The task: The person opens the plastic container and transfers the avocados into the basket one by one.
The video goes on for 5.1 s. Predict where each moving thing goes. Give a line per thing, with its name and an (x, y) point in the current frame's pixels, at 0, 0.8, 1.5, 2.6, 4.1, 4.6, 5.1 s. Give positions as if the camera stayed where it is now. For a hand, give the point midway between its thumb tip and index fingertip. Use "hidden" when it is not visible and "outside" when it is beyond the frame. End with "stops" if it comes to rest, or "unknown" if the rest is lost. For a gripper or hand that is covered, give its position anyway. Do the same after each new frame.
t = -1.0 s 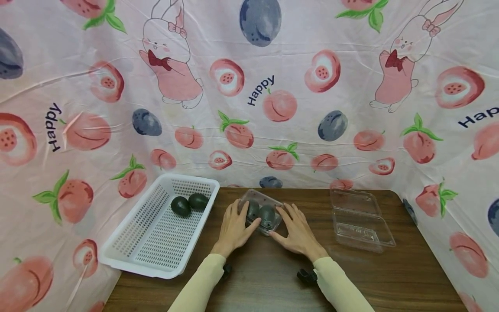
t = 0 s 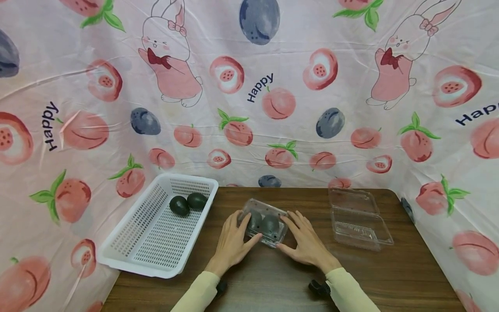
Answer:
clear plastic clamshell container: (264, 224) (270, 234) (274, 241) stops
dark green avocado: (256, 222) (260, 234) (263, 241) (264, 245) stops
dark green avocado: (271, 226) (277, 236) (281, 241) stops
left hand: (247, 223) (250, 238) (253, 246) (257, 245) stops
right hand: (271, 230) (279, 239) (285, 243) (275, 245) stops

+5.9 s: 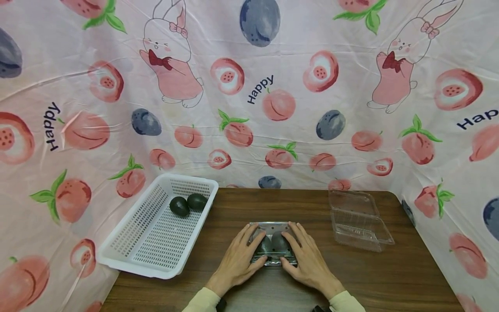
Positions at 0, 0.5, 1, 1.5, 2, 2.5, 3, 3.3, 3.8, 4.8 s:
left hand: (257, 242) (257, 242) (257, 241) (256, 237) (256, 239) (255, 239) (253, 240) (252, 239) (253, 232) (254, 213)
right hand: (274, 245) (274, 245) (273, 245) (274, 243) (274, 241) (276, 239) (279, 237) (284, 237) (290, 240) (282, 245)

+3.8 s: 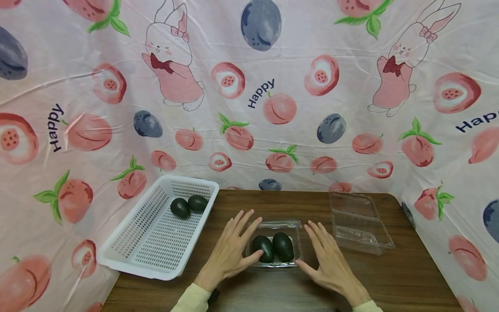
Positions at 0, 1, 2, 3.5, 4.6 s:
left hand: (253, 234) (254, 215) (255, 204) (252, 200) (249, 208)
right hand: (290, 242) (282, 246) stops

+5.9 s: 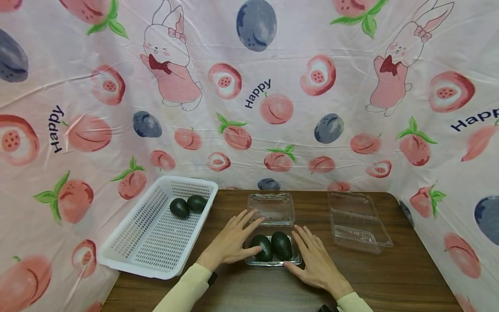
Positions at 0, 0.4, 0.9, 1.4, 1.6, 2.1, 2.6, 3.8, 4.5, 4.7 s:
left hand: (254, 231) (258, 239) (260, 243) (260, 244) (260, 244) (259, 246) (260, 246) (261, 247) (262, 243) (262, 241)

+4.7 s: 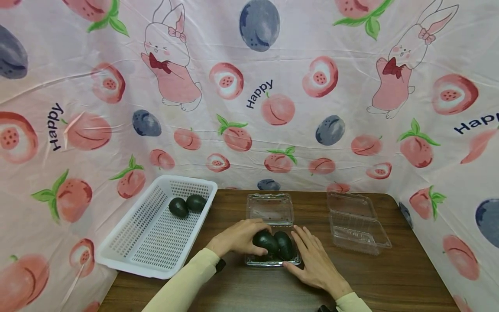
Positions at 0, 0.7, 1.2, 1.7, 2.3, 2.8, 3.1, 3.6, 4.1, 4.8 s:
dark green avocado: (265, 242) (258, 232) (246, 230) (229, 223) (212, 215) (199, 211) (191, 209) (185, 212) (185, 216) (186, 220)
left hand: (260, 242) (253, 232) (241, 230) (225, 222) (207, 215) (195, 211) (187, 211) (182, 212) (181, 217) (182, 220)

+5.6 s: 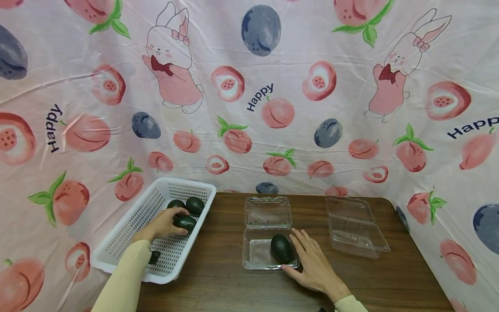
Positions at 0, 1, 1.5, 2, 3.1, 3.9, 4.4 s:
left hand: (181, 224) (180, 211) (184, 205) (194, 202) (239, 216) (262, 234) (270, 242)

